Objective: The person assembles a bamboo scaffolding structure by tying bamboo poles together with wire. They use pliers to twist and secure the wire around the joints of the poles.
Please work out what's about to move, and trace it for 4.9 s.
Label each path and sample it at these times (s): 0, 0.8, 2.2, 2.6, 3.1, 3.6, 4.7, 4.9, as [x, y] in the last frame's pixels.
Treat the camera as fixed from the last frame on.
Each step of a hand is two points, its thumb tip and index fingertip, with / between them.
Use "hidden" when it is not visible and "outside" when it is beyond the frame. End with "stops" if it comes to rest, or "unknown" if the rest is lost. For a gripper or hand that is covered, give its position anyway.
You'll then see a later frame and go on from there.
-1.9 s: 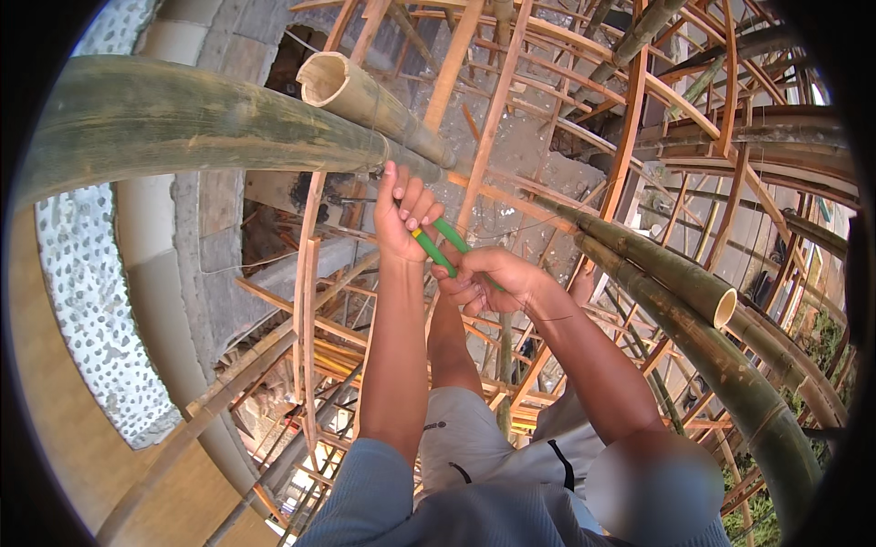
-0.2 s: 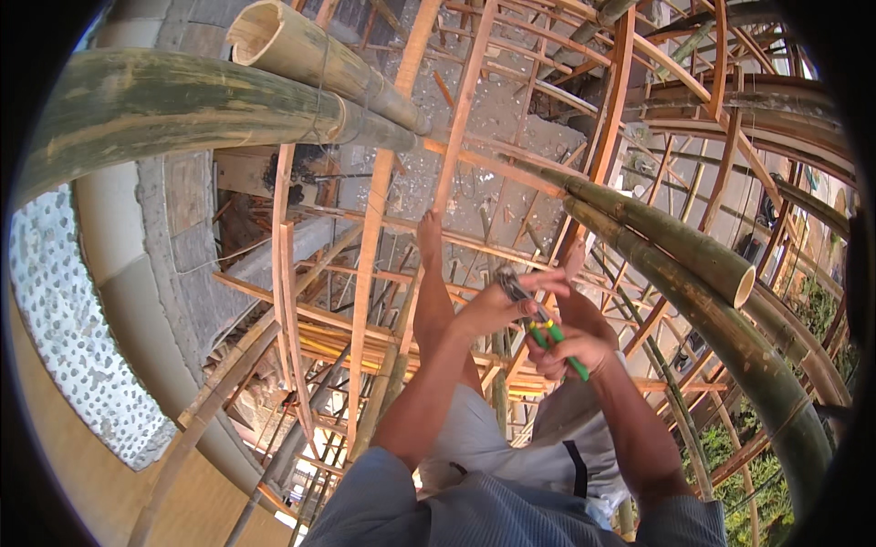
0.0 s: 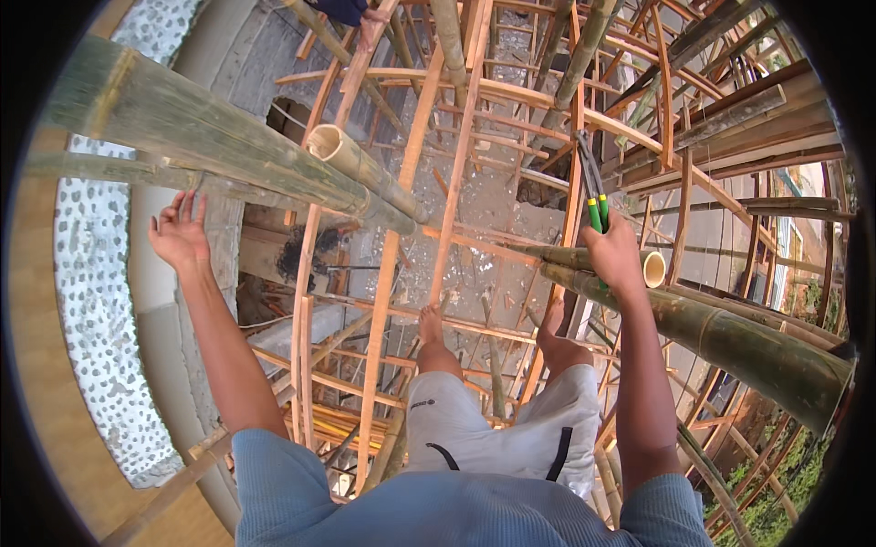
green-handled pliers: [595, 196] [636, 211] [397, 250] [390, 252] stops
left hand: [147, 205]/[178, 156] [177, 101]/[204, 77] [163, 117]/[201, 72] [159, 119]/[195, 67] [151, 122]/[199, 67] [147, 122]/[202, 70] [112, 148]/[174, 64] [93, 146]/[174, 58]
right hand: [592, 231]/[604, 229] [625, 233]/[635, 234] [404, 272]/[398, 250] [389, 274]/[387, 267] [379, 286]/[376, 271] [377, 270]/[377, 269] [387, 286]/[373, 278] [389, 279]/[377, 271]

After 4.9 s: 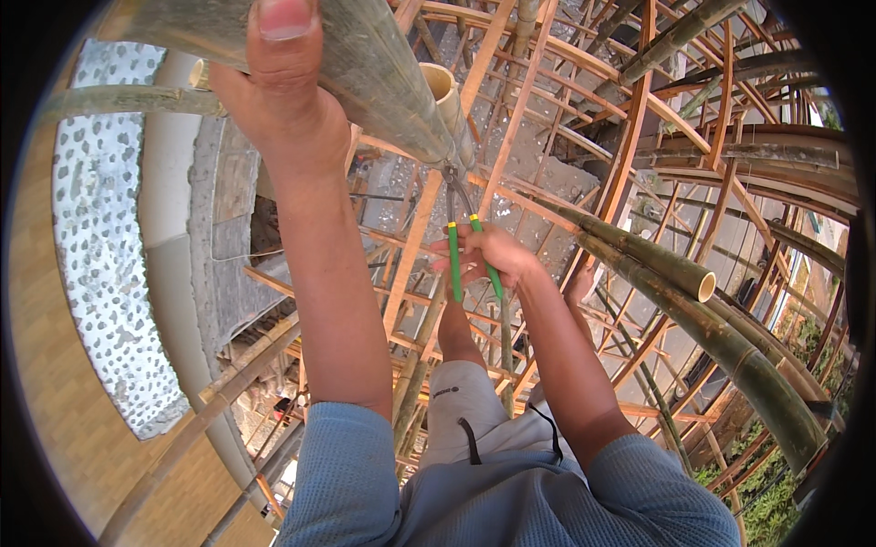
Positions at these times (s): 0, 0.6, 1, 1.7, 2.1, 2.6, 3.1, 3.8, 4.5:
left hand: [151, 46]/outside [151, 79]/outside [211, 36]/outside [167, 100]/outside [148, 114]/outside [137, 122]/outside [125, 131]/outside stops
right hand: [466, 248]/[447, 234] [455, 242]/[441, 237] [444, 230]/[432, 243] [455, 247]/[443, 235] [466, 262]/[446, 236] [465, 259]/[456, 226] [470, 249]/[468, 229] [455, 252]/[439, 223] [445, 252]/[436, 238]

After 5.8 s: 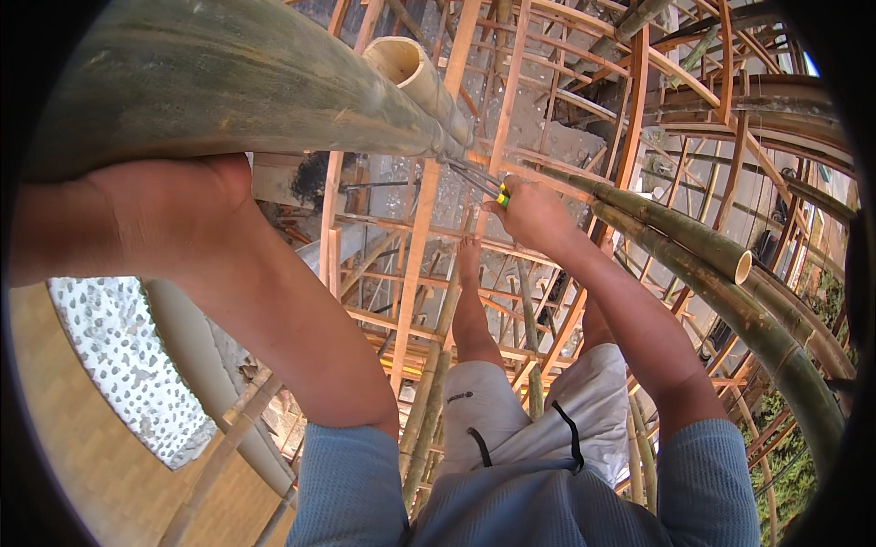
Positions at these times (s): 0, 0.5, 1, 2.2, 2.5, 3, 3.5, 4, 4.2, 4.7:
green-handled pliers: [501, 193] [443, 226] [450, 240] [530, 190] [478, 201] [484, 196] [471, 205] [475, 203] [476, 205] [468, 212]
right hand: [485, 208]/[511, 200] [439, 218]/[442, 251] [437, 242]/[451, 263] [519, 209]/[512, 185] [490, 226]/[471, 182] [498, 221]/[482, 180] [484, 231]/[486, 180] [487, 229]/[491, 176] [487, 229]/[488, 179] [473, 238]/[482, 225]

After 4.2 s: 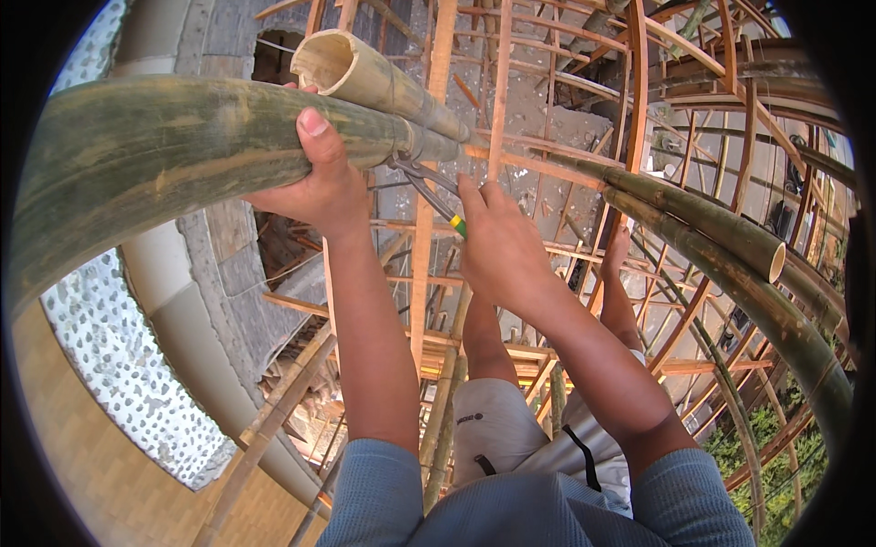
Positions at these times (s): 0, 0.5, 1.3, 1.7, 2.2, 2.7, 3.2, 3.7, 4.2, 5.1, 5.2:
green-handled pliers: [463, 212] [453, 221] [448, 231] [460, 217] [473, 209] [446, 227] [538, 247] [627, 365] [699, 411] stops
left hand: [307, 105]/[221, 114] [303, 113]/[224, 120] [401, 201]/[421, 195] [425, 137]/[434, 170] [359, 190]/[271, 195] [307, 125]/[241, 111] [136, 185]/[74, 162] [132, 57]/[103, 78] unknown
right hand: [477, 239]/[474, 180] [460, 251]/[471, 234] [478, 254]/[458, 255] [471, 232]/[470, 250] [509, 265]/[510, 248] [489, 285]/[474, 285] [568, 294]/[539, 262] [633, 428]/[609, 384] [658, 482]/[656, 418] [657, 450]/[658, 434] [651, 459]/[655, 439]

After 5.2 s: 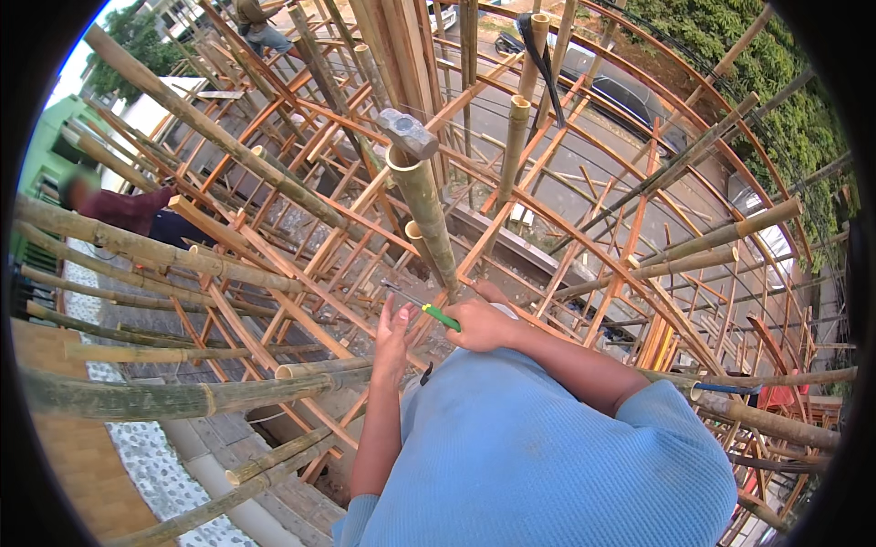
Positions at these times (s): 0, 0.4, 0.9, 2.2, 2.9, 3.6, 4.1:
green-handled pliers: [427, 308] [362, 343] hidden [352, 332] [365, 312] [378, 323] [375, 318]
left hand: [398, 307]/[403, 298] [349, 314]/[356, 331] [364, 364]/[356, 372] [367, 330]/[363, 336] [381, 306]/[375, 313] [390, 313]/[388, 317] [379, 305]/[384, 314]
right hand: [456, 333]/[455, 328] [476, 287]/[474, 279] [617, 352]/[613, 351] [797, 431]/[789, 448] [795, 443]/[790, 451] [788, 441]/[776, 462] [602, 313]/[603, 317]

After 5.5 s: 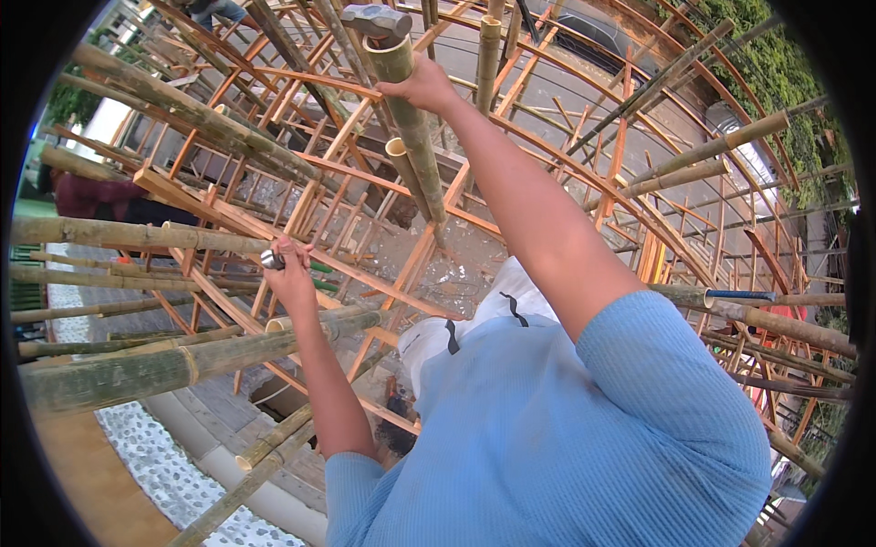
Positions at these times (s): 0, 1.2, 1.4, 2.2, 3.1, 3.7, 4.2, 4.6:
green-handled pliers: [285, 264] [284, 78] [292, 74] hidden hidden hidden hidden hidden
left hand: [281, 237]/[298, 254] [300, 55]/[299, 60] [306, 54]/[310, 60] [274, 81]/[262, 99] [265, 110]/[253, 126] [254, 127]/[249, 134] [250, 179]/[243, 187] [282, 150]/[270, 156]
right hand: [378, 91]/[395, 64] [727, 358]/[728, 353] [759, 283]/[760, 276] [770, 102]/[775, 112] [781, 123]/[786, 130] [777, 129]/[782, 136] [615, 34]/[602, 28] [490, 23]/[495, 23]

